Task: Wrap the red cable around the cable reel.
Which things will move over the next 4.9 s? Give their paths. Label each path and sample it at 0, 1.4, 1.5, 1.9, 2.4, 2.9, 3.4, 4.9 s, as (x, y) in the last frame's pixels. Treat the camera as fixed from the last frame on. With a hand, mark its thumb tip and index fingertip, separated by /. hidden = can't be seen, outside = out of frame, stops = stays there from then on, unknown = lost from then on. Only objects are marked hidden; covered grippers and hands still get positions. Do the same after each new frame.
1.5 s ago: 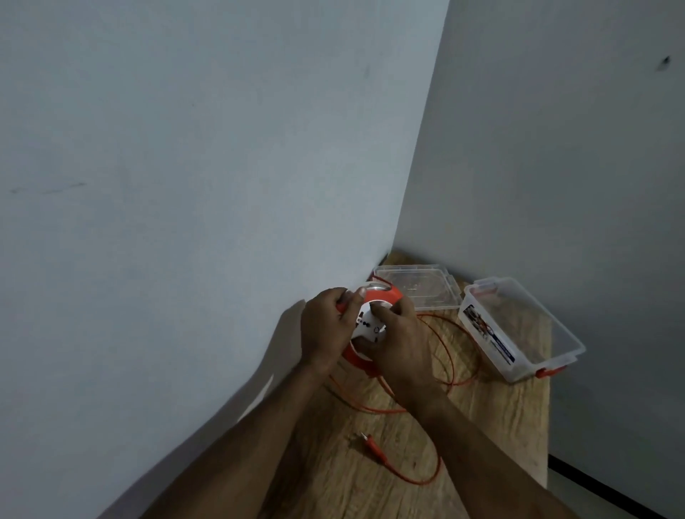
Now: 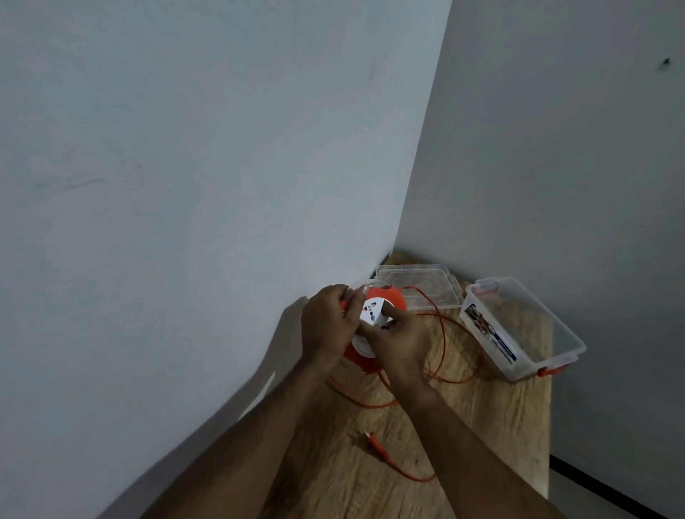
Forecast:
left hand: (363, 286)/(354, 296) (359, 284)/(351, 291) (361, 287)/(352, 292) (347, 282)/(342, 306) (357, 283)/(354, 299) (367, 290)/(357, 293) (349, 282)/(347, 295) (357, 288)/(350, 291)
right hand: (354, 316)/(378, 306) (356, 309)/(385, 301) (366, 304)/(388, 313) (380, 323)/(385, 321) (353, 331)/(375, 298) (373, 304)/(384, 319) (364, 333)/(376, 303) (351, 328)/(378, 301)

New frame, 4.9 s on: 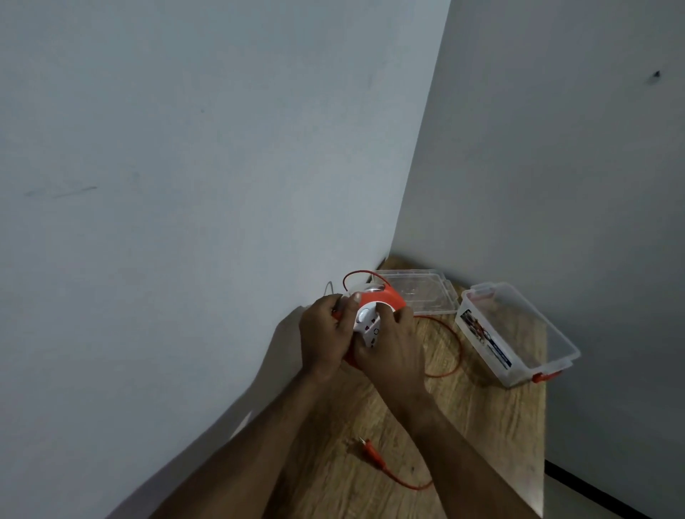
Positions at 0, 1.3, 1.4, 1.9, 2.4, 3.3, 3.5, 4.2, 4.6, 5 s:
right hand: (348, 334)/(376, 307) (349, 339)/(370, 310) (349, 337)/(369, 306) (371, 312)/(362, 314) (353, 340)/(377, 310) (373, 320)/(377, 327) (372, 324)/(387, 310) (358, 315)/(388, 305) (368, 310)/(369, 323) (358, 337)/(373, 305)

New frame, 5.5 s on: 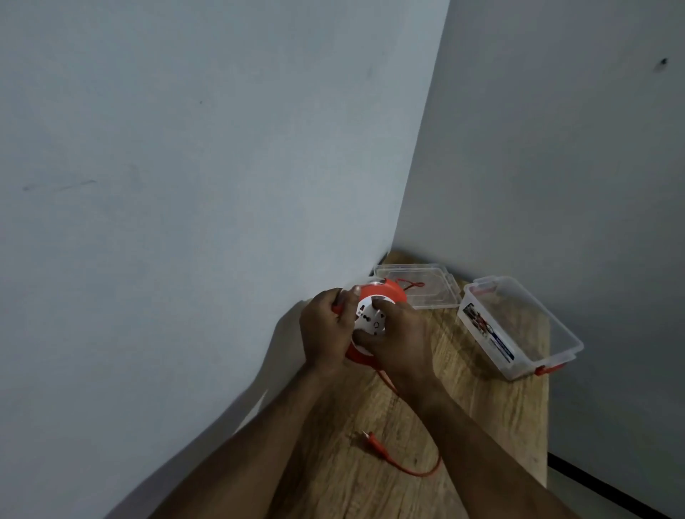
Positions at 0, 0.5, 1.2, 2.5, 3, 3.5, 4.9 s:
left hand: (353, 286)/(348, 293) (370, 290)/(356, 290) (356, 283)/(350, 289) (352, 285)/(347, 291) (360, 290)/(352, 291) (349, 288)/(346, 298) (383, 284)/(367, 283)
right hand: (353, 333)/(371, 301) (374, 304)/(381, 316) (353, 334)/(375, 301) (350, 342)/(371, 299) (359, 312)/(386, 304) (386, 314)/(396, 316) (379, 313)/(381, 319)

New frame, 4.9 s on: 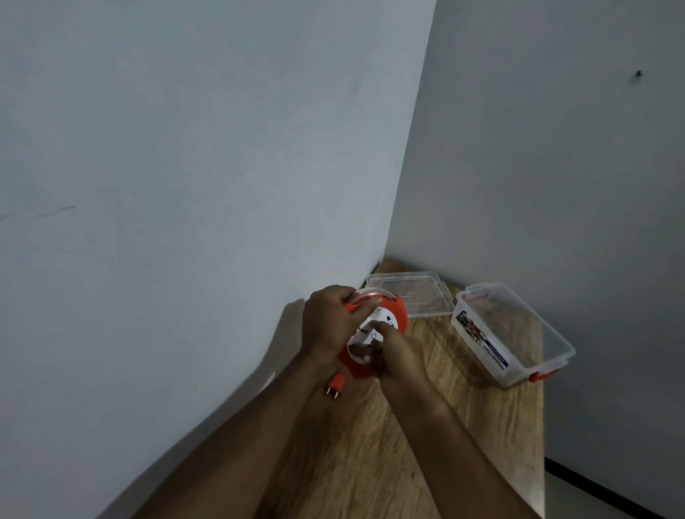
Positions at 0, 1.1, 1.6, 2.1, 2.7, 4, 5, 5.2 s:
red and white extension cable reel: (375, 331) (378, 331) (381, 330) (376, 325) (377, 327) (373, 323) (378, 315) (379, 315)
left hand: (375, 297)/(359, 296) (383, 292)/(366, 293) (378, 285)/(365, 292) (376, 279)/(363, 292) (379, 286)/(367, 292) (374, 282)/(362, 297) (375, 274)/(362, 284) (372, 275)/(359, 278)
right hand: (372, 326)/(374, 331) (362, 322)/(387, 324) (378, 317)/(395, 318) (362, 316)/(397, 295) (355, 354)/(369, 309) (356, 364)/(361, 307) (358, 317)/(377, 300) (358, 312)/(386, 294)

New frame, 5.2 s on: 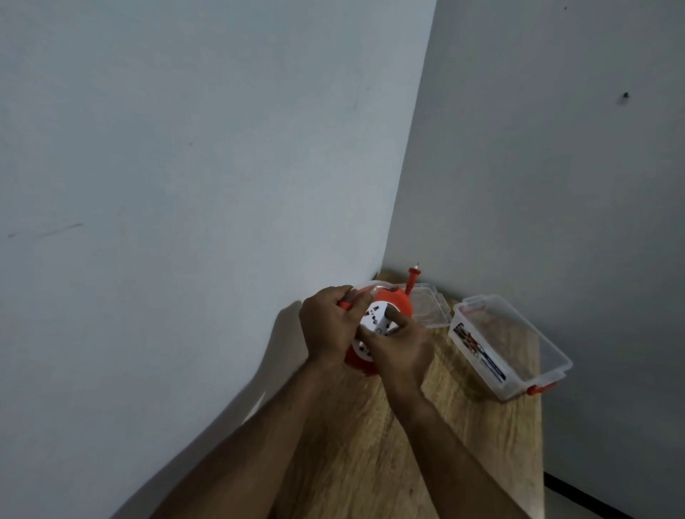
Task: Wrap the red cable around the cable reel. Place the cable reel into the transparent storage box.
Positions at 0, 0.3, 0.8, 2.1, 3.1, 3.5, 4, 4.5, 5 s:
red and white extension cable reel: (377, 327) (380, 327) (379, 330) (342, 408) (339, 412) (350, 419) stops
left hand: (370, 287)/(357, 290) (374, 287)/(358, 287) (366, 287)/(355, 296) (322, 381)/(318, 384) (320, 384)/(318, 382) (367, 340)/(363, 334) (448, 307)/(443, 302) (476, 292)/(469, 291) (484, 292)/(476, 307)
right hand: (356, 325)/(384, 306) (361, 320)/(392, 307) (367, 319)/(387, 306) (364, 395)/(370, 386) (360, 400)/(368, 387) (419, 380)/(436, 366) (513, 353)/(533, 347) (541, 361)/(568, 364) (544, 366)/(568, 356)

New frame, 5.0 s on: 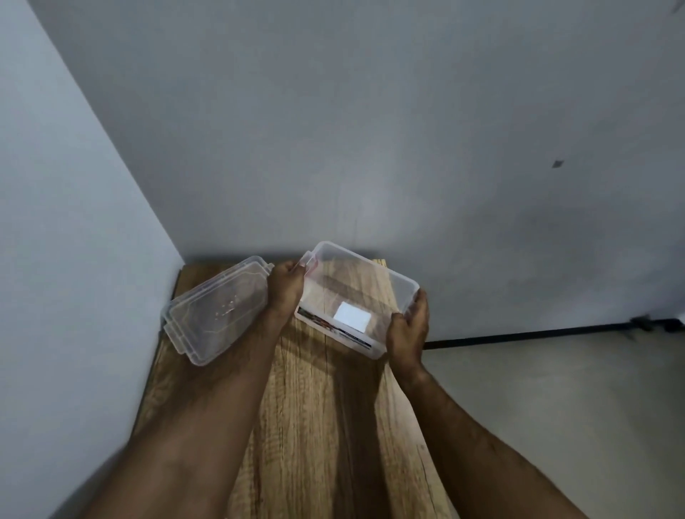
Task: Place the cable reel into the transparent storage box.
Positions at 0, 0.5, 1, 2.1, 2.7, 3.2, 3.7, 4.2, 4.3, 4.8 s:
red and white extension cable reel: outside outside outside outside outside outside outside (305, 462) (323, 459) (340, 461)
transparent storage box: (352, 300) (349, 343) (343, 419) (344, 470) stops
left hand: (311, 254)/(310, 272) (282, 306)/(290, 310) (262, 398)/(271, 395) (144, 462)/(155, 449) outside outside outside (285, 419)/(258, 392) (306, 418)/(282, 387) (326, 418)/(304, 411)
right hand: (396, 316)/(414, 290) (403, 343)/(403, 317) (408, 400)/(396, 369) (291, 423)/(303, 375) outside/(148, 500) outside/(174, 494) outside/(163, 448) (327, 419)/(384, 352) (340, 426)/(400, 358) (359, 447)/(390, 401)

